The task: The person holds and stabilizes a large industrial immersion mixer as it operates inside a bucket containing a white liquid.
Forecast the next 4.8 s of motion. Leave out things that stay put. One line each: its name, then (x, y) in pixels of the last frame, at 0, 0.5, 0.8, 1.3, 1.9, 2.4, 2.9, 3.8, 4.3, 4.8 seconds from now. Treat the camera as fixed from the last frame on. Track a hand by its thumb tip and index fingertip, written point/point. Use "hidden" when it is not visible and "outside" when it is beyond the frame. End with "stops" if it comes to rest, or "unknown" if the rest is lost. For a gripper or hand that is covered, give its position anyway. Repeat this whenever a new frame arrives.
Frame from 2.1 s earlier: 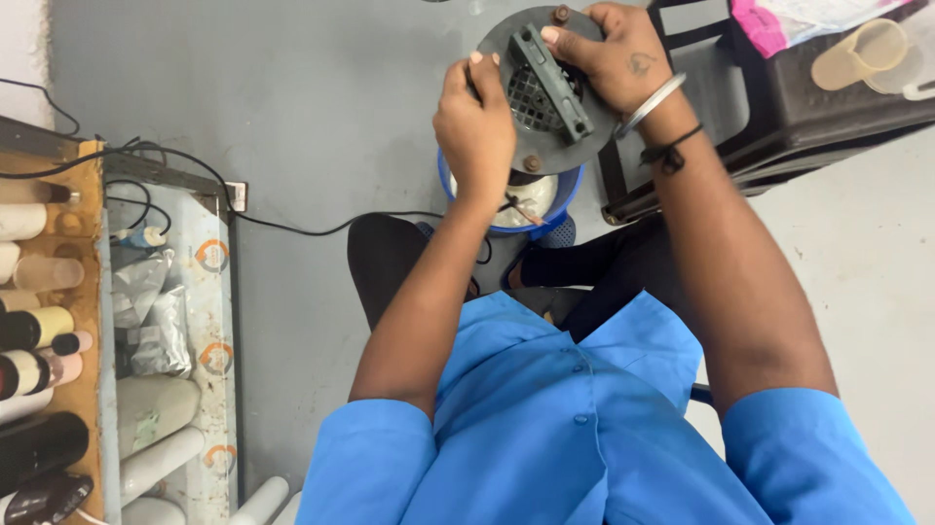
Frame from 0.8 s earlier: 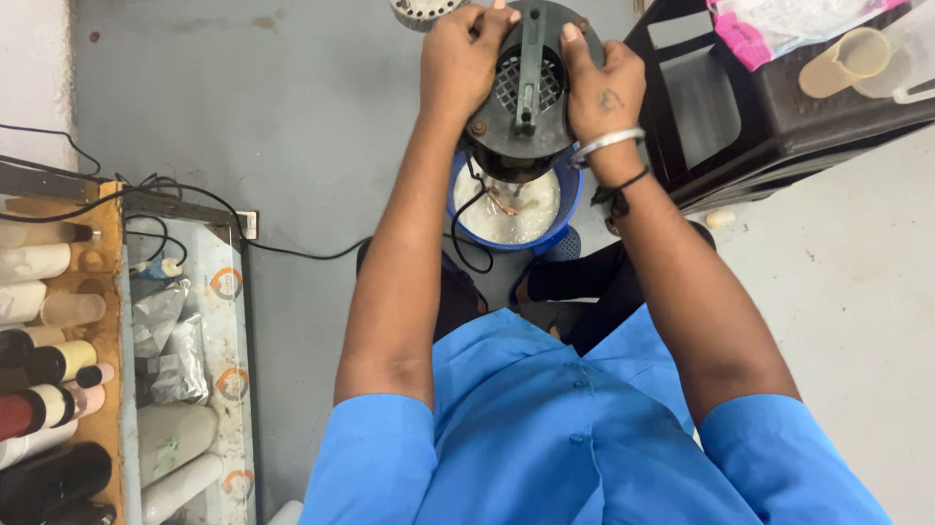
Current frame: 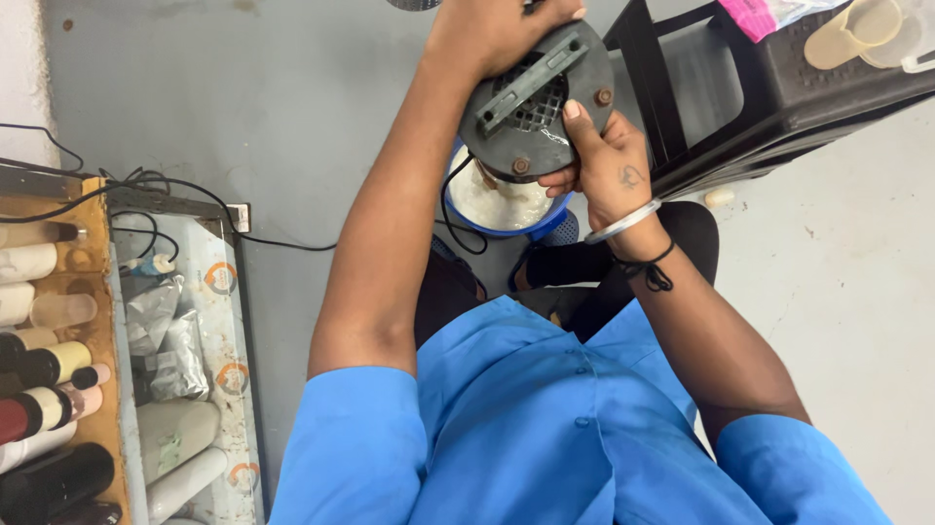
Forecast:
dark grey industrial immersion mixer: (535, 95) (558, 100) (573, 100) (521, 140) (499, 127) (490, 138) (566, 104) (521, 126) (504, 136) (513, 93)
right hand: (574, 105)/(564, 124) (606, 111)/(588, 131) (626, 52)/(611, 82) (548, 72)/(549, 105) (516, 60)/(508, 65) (505, 69)/(507, 75) (610, 41)/(610, 36) (549, 58)/(555, 69) (514, 72)/(532, 93) (538, 22)/(533, 16)

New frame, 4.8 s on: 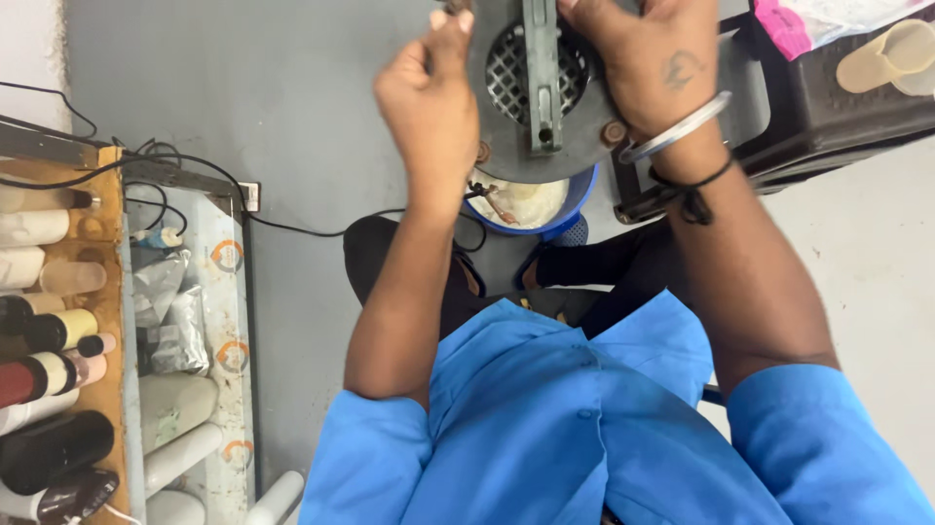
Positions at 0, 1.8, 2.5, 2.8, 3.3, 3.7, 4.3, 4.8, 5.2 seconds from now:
dark grey industrial immersion mixer: (538, 79) (536, 97) (528, 71) (557, 72) (565, 79) (586, 83) (562, 93) (515, 115) (528, 81)
left hand: (451, 12)/(472, 64) (448, 42)/(448, 113) (444, 5)/(450, 82) (475, 0)/(485, 71) (498, 10)/(515, 41) (518, 19)/(538, 57) (483, 41)/(491, 105) (445, 64)/(463, 116) (440, 21)/(464, 61)

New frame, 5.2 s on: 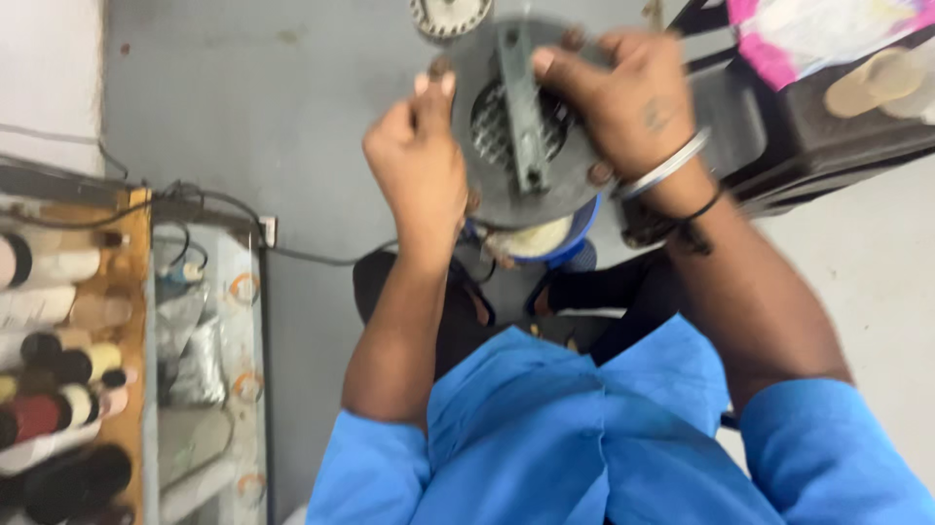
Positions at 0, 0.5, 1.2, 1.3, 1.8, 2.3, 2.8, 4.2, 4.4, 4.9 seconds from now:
dark grey industrial immersion mixer: (520, 125) (522, 120) (518, 113) (520, 117) (520, 114) (516, 112) (516, 108) (514, 107) (516, 107) (511, 114)
left hand: (433, 75)/(458, 109) (461, 64)/(473, 109) (463, 51)/(469, 88) (465, 49)/(469, 86) (472, 41)/(459, 76) (467, 43)/(466, 57) (460, 30)/(469, 60) (465, 29)/(468, 61) (463, 32)/(470, 58) (502, 15)/(498, 34)
right hand: (535, 61)/(557, 89) (539, 46)/(570, 82) (536, 34)/(563, 80) (537, 32)/(567, 78) (542, 38)/(556, 77) (534, 32)/(558, 82) (538, 33)/(563, 82) (535, 34)/(559, 86) (537, 35)/(562, 84) (561, 65)/(571, 108)

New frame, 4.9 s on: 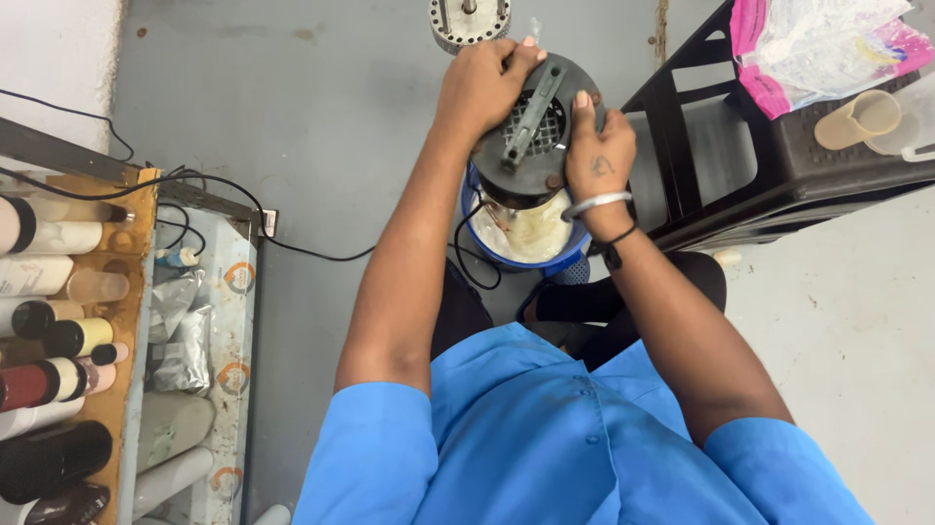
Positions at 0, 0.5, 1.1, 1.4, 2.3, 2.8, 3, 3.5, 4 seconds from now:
dark grey industrial immersion mixer: (532, 128) (530, 118) (536, 114) (537, 113) (544, 114) stops
left hand: (536, 42)/(527, 58) (534, 32)/(524, 54) (529, 25)/(524, 47) (528, 24)/(522, 47) (498, 49)/(508, 61) (507, 47)/(510, 66) (509, 45)/(507, 75) (514, 44)/(506, 73) (511, 47)/(510, 79)
right hand: (581, 90)/(584, 129) (576, 86)/(572, 113) (587, 85)/(574, 109) (583, 76)/(581, 102) (557, 49)/(584, 95) (562, 48)/(585, 97) stops

